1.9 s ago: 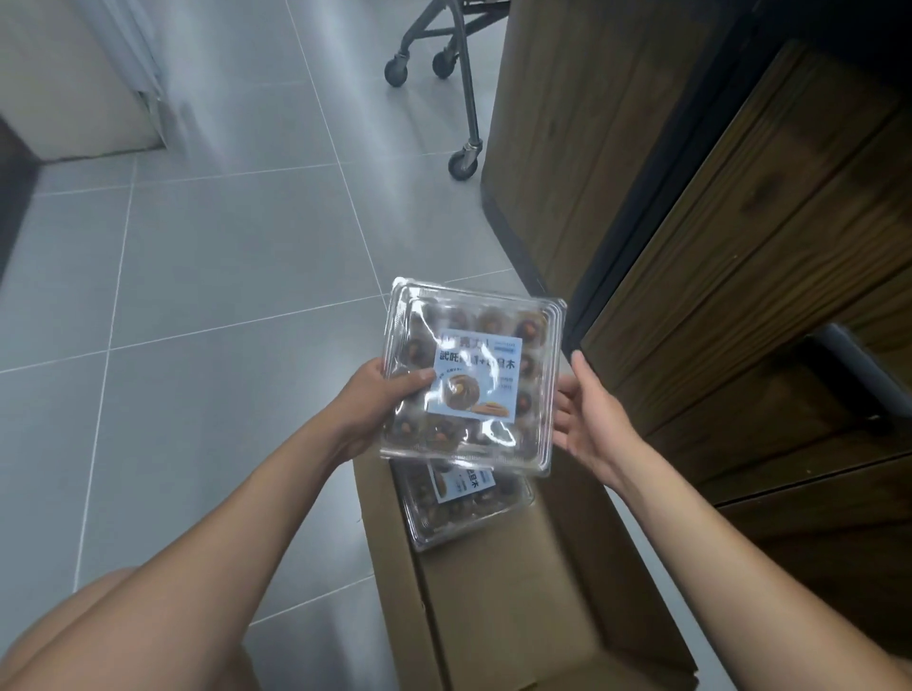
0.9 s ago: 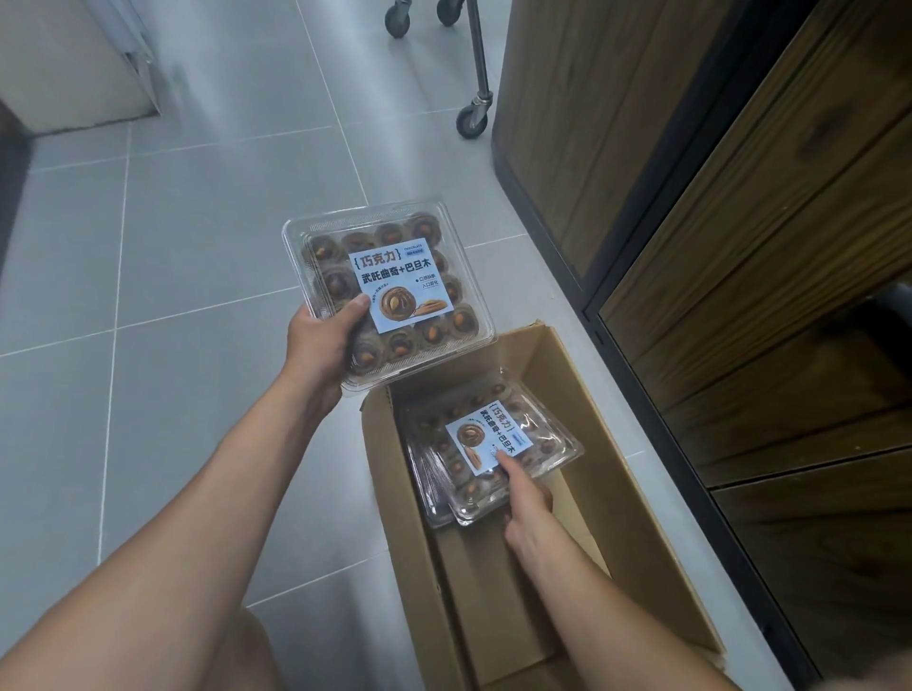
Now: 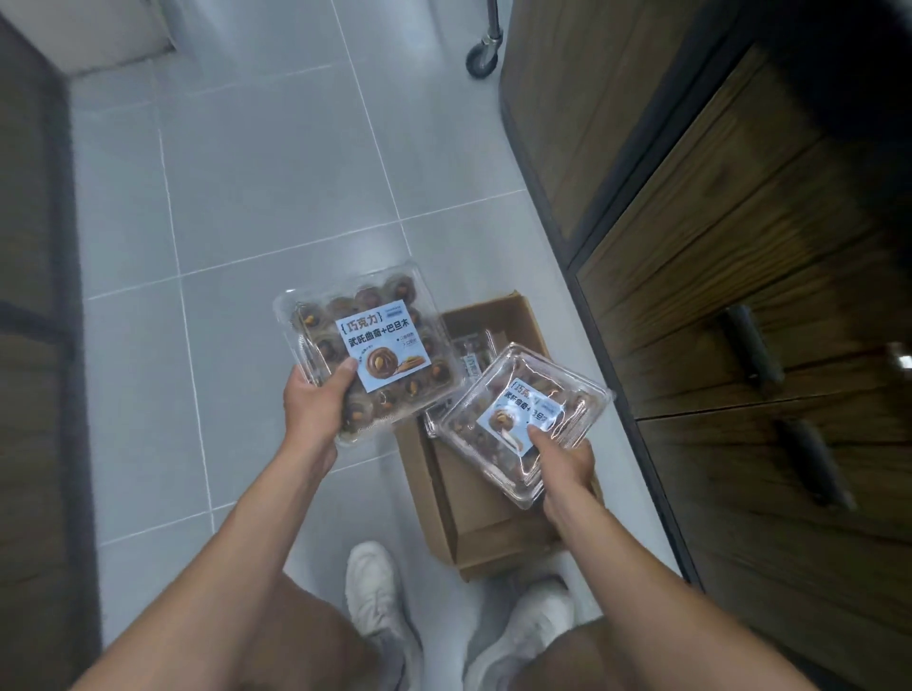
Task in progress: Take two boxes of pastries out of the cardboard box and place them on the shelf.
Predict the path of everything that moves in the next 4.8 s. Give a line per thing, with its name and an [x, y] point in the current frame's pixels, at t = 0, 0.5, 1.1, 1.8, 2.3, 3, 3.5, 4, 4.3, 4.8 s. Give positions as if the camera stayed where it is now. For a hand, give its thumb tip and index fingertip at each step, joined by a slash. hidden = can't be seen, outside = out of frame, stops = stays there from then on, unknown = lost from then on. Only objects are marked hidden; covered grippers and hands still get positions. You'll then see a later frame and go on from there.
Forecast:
clear box of chocolate cookies with blue label: [373, 349] outside hidden hidden hidden hidden hidden hidden hidden hidden
left hand: [352, 362]/[341, 356] [103, 238]/[79, 219] unknown
right hand: [531, 429]/[549, 427] [699, 420]/[760, 399] unknown

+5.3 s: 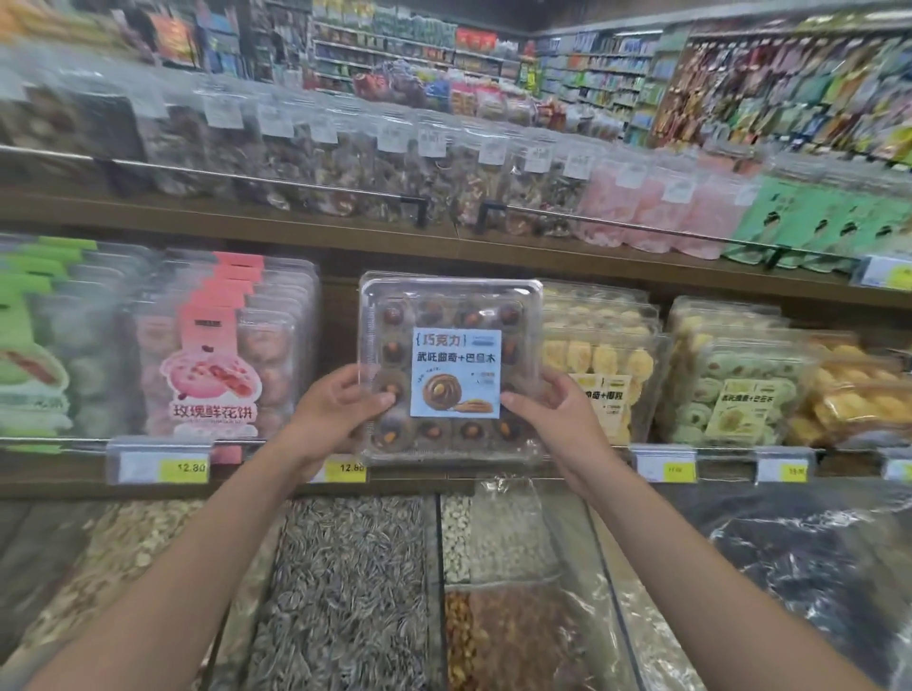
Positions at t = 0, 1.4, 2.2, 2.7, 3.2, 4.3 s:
clear box of chocolate cookies with blue label: [450, 370] [424, 349] [424, 358] [432, 366] [432, 366] hidden
left hand: [390, 398]/[391, 379] [377, 371]/[357, 344] [384, 403]/[345, 353] [325, 508]/[288, 432] outside unknown
right hand: [491, 390]/[523, 368] [457, 394]/[481, 369] [454, 428]/[458, 399] [428, 527]/[450, 460] outside unknown

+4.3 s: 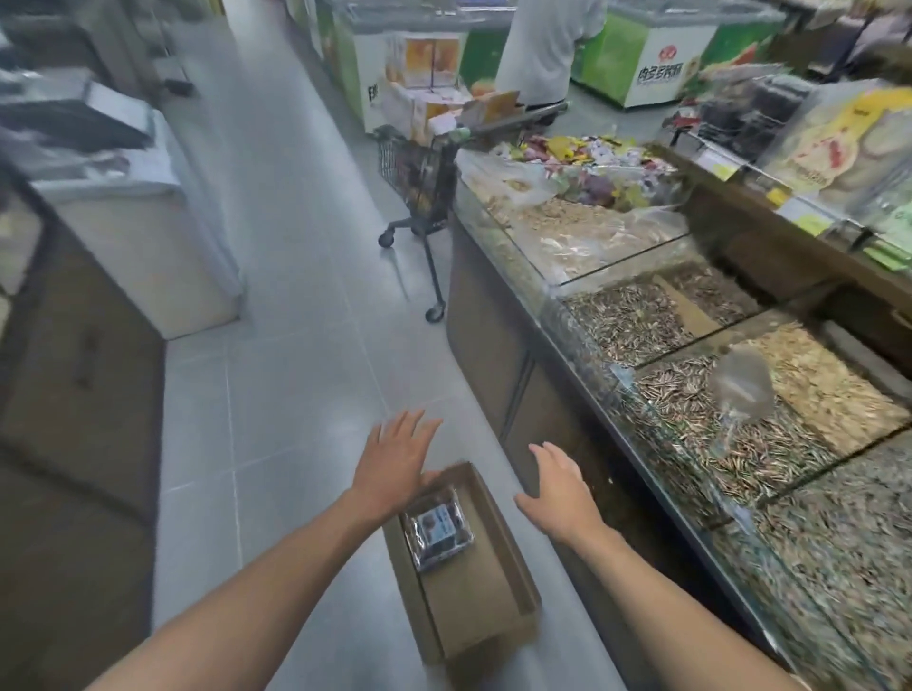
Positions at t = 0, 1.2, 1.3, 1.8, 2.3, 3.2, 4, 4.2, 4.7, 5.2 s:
clear box of chocolate cookies with blue label: [436, 529] [436, 529] [436, 529] [441, 529] [448, 540] [392, 503] [366, 497] [370, 497] [377, 503] [366, 505]
clear box of chocolate cookies with blue label: hidden hidden hidden hidden hidden [439, 531] [444, 528] [447, 527] [457, 536] [473, 514]
left hand: [440, 466]/[437, 413] [430, 541]/[429, 509] [431, 534]/[433, 503] [430, 516]/[422, 497] [443, 528]/[430, 520] [373, 498]/[367, 493] [348, 493]/[338, 491] [351, 493]/[344, 489] [364, 507]/[353, 501] [352, 522]/[341, 514]
right hand: [515, 490]/[534, 444] [458, 570]/[467, 553] [455, 572]/[467, 555] [474, 577]/[469, 576] [481, 581]/[476, 569] [463, 559]/[456, 552] [438, 537]/[442, 540] [440, 535]/[445, 537] [456, 547]/[467, 543] [474, 524]/[487, 520]

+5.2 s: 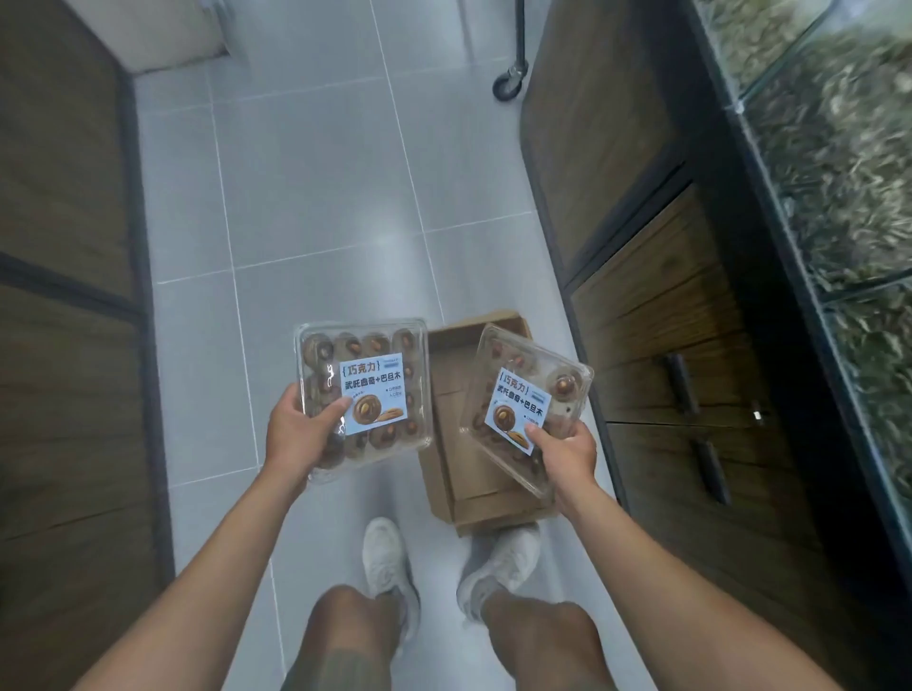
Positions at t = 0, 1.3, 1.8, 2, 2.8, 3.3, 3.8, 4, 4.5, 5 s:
clear box of chocolate cookies with blue label: [365, 395] outside hidden hidden hidden hidden hidden hidden hidden hidden
left hand: [348, 401]/[332, 388] [716, 663]/[734, 586] unknown

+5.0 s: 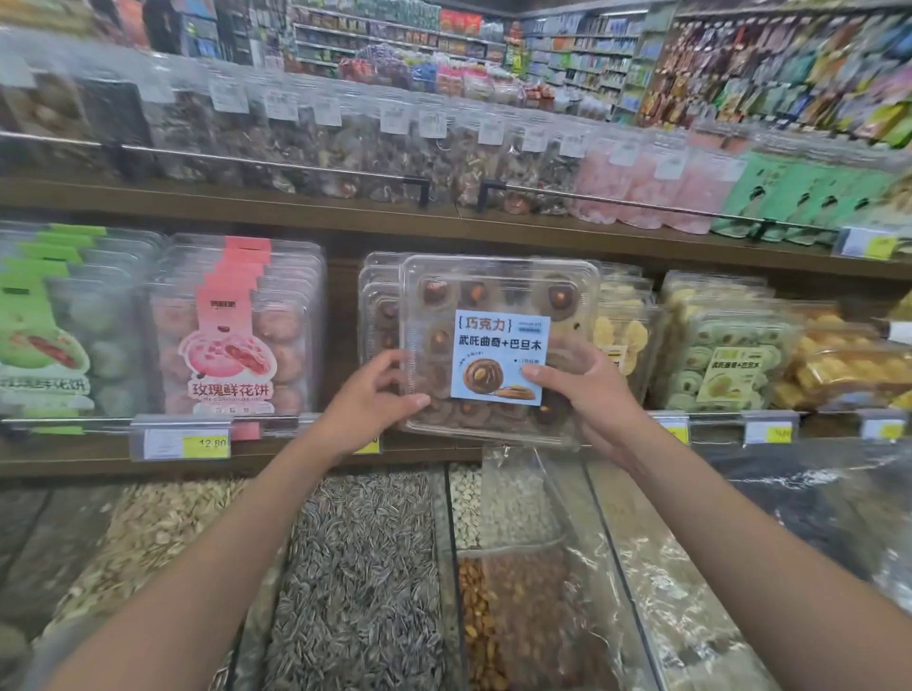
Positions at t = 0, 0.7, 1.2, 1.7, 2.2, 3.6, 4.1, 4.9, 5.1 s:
clear box of chocolate cookies with blue label: [497, 352] [442, 333] [438, 331] [436, 340] [440, 356] stops
left hand: [428, 402]/[418, 362] [387, 371]/[369, 343] [382, 376]/[365, 341] [381, 389]/[365, 353] [384, 403]/[354, 350] [329, 313]/[384, 312] [368, 306]/[389, 314] [397, 329]/[379, 316] [397, 331]/[372, 319]
right hand: [518, 375]/[534, 348] [472, 372]/[509, 330] [466, 368]/[499, 324] [466, 377]/[497, 341] [464, 393]/[498, 364] [455, 354]/[468, 324] [454, 349]/[473, 322] [452, 347]/[479, 320] [455, 350]/[485, 330]

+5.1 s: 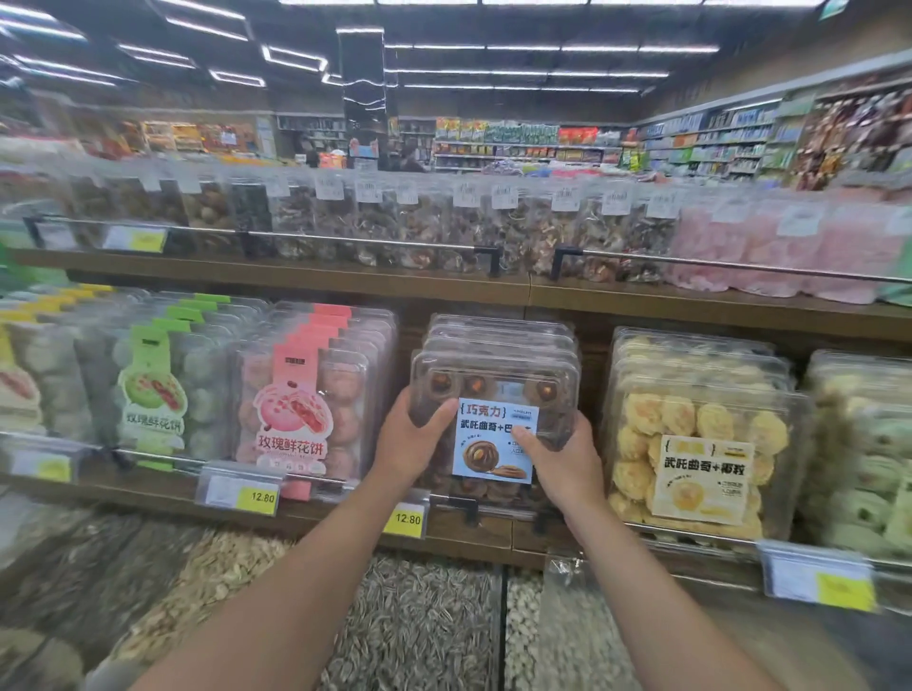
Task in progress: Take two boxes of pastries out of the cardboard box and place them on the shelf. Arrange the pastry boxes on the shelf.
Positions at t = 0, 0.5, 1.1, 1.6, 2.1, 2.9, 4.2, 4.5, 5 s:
left hand: [455, 400]/[434, 387] [454, 450]/[416, 353] [457, 434]/[461, 338] [458, 422]/[468, 324] [466, 420]/[474, 322] [481, 437]/[490, 345] [627, 415]/[643, 434] [606, 418]/[640, 431] [642, 403]/[635, 410]
right hand: [516, 427]/[557, 407] [535, 470]/[583, 377] [511, 443]/[514, 328] [513, 429]/[516, 323] [516, 423]/[519, 320] [571, 447]/[596, 349] [783, 433]/[791, 434] [756, 448]/[767, 435] [732, 454]/[770, 420]

